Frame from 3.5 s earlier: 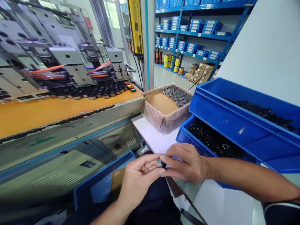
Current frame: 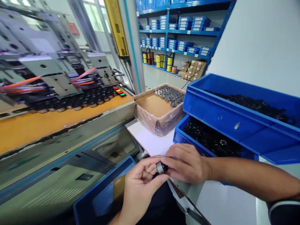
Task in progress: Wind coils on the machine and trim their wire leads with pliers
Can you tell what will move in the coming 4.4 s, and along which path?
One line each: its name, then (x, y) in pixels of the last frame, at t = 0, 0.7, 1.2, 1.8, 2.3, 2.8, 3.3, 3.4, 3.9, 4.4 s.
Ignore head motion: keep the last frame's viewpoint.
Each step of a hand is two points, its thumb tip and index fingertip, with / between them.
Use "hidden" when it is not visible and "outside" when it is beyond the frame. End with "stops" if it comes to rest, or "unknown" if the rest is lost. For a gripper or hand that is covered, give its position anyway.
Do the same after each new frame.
silver metal stator core: (160, 167) (162, 168) (163, 167) (163, 165) (123, 142) hidden hidden hidden hidden hidden
black plastic end cap: (165, 167) (162, 164) (162, 164) (162, 161) hidden hidden hidden hidden hidden hidden
left hand: (167, 175)/(161, 161) (168, 172)/(162, 162) (160, 171)/(163, 163) (157, 163)/(161, 150) (123, 143)/(123, 140) (57, 118)/(60, 115) (61, 119)/(55, 118) (61, 119)/(54, 117) (62, 115)/(58, 115) (163, 107)/(162, 106)
right hand: (164, 172)/(162, 162) (170, 170)/(164, 166) (167, 170)/(163, 165) (165, 168)/(162, 161) (163, 168)/(158, 157) (163, 164)/(158, 162) (138, 194)/(133, 197) (138, 187)/(130, 189) (198, 131)/(195, 132) (201, 139)/(198, 142)

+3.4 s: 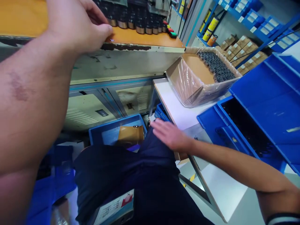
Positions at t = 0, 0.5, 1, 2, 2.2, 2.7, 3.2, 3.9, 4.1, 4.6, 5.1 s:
silver metal stator core: hidden hidden hidden (194, 93) (192, 109) (203, 123) (208, 125) (210, 126) (211, 127) (211, 128) (215, 130)
black plastic end cap: hidden hidden hidden hidden (234, 100) (216, 126) (215, 126) (215, 128) (215, 129) (215, 130) hidden
left hand: (115, 27)/(101, 25) (116, 22)/(108, 23) (214, 75)/(212, 74) (196, 99)/(199, 90) (191, 116)/(197, 103) (205, 131)/(210, 117) (209, 133)/(214, 120) (210, 135)/(213, 119) (211, 137)/(215, 120) (212, 137)/(216, 121) (217, 141)/(224, 124)
right hand: (163, 139)/(155, 137) (236, 118)/(230, 118) (231, 127)/(225, 128) (235, 111)/(226, 111) (238, 105)/(233, 103) (217, 131)/(217, 131) (217, 131)/(216, 133) (218, 131)/(221, 122) (217, 132)/(221, 123) (217, 132)/(220, 125) (220, 138)/(220, 126)

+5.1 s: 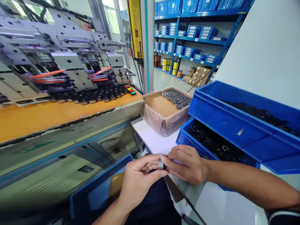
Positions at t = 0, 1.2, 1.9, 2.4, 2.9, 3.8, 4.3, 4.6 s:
silver metal stator core: (161, 164) (146, 167) (134, 165) (125, 171) (134, 164) (163, 161) (163, 166) (167, 165)
black plastic end cap: hidden hidden hidden hidden (201, 110) (168, 161) (168, 166) (170, 166)
left hand: (169, 173)/(165, 157) (157, 174)/(150, 159) (145, 174)/(142, 160) (135, 180)/(135, 163) (142, 172)/(140, 158) (170, 171)/(169, 154) (170, 175)/(169, 157) (174, 172)/(170, 158)

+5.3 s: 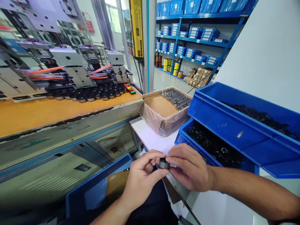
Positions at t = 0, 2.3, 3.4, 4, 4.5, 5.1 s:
silver metal stator core: hidden hidden hidden (175, 104) (166, 148) (165, 158)
black plastic end cap: hidden hidden hidden hidden (174, 146) (169, 158)
left hand: (169, 170)/(167, 156) (161, 107)/(161, 104) (179, 111)/(178, 108) (177, 108)/(179, 103) (171, 156)/(170, 142) (171, 167)/(169, 151)

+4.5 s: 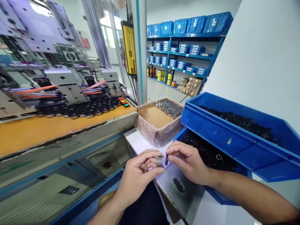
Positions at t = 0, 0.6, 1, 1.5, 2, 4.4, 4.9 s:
silver metal stator core: (159, 162) (158, 172) (159, 172) (159, 176) (159, 177) (148, 183) (131, 190)
black plastic end cap: (167, 159) (161, 172) (163, 172) (163, 177) (162, 178) hidden hidden
left hand: (164, 169)/(163, 155) (164, 182)/(162, 164) (165, 181)/(162, 164) (165, 185)/(163, 166) (166, 187)/(163, 167) (156, 194)/(155, 176) (133, 216)/(147, 173)
right hand: (168, 158)/(166, 157) (167, 174)/(161, 169) (167, 175)/(162, 167) (166, 179)/(163, 173) (165, 182)/(163, 173) unknown

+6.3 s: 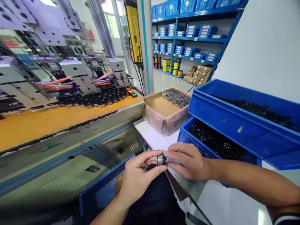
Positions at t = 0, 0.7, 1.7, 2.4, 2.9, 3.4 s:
silver metal stator core: (160, 160) (164, 158) (163, 157) (165, 156) (76, 109) hidden
black plastic end cap: (164, 159) (167, 158) (162, 153) hidden hidden hidden
left hand: (166, 167)/(164, 152) (170, 165)/(165, 149) (165, 164)/(164, 146) (163, 160)/(167, 153) (83, 110)/(84, 109) (22, 175)/(31, 163)
right hand: (168, 162)/(166, 157) (167, 164)/(165, 155) (169, 160)/(166, 155) (171, 157)/(166, 153) (169, 159)/(164, 149) (169, 158)/(165, 149)

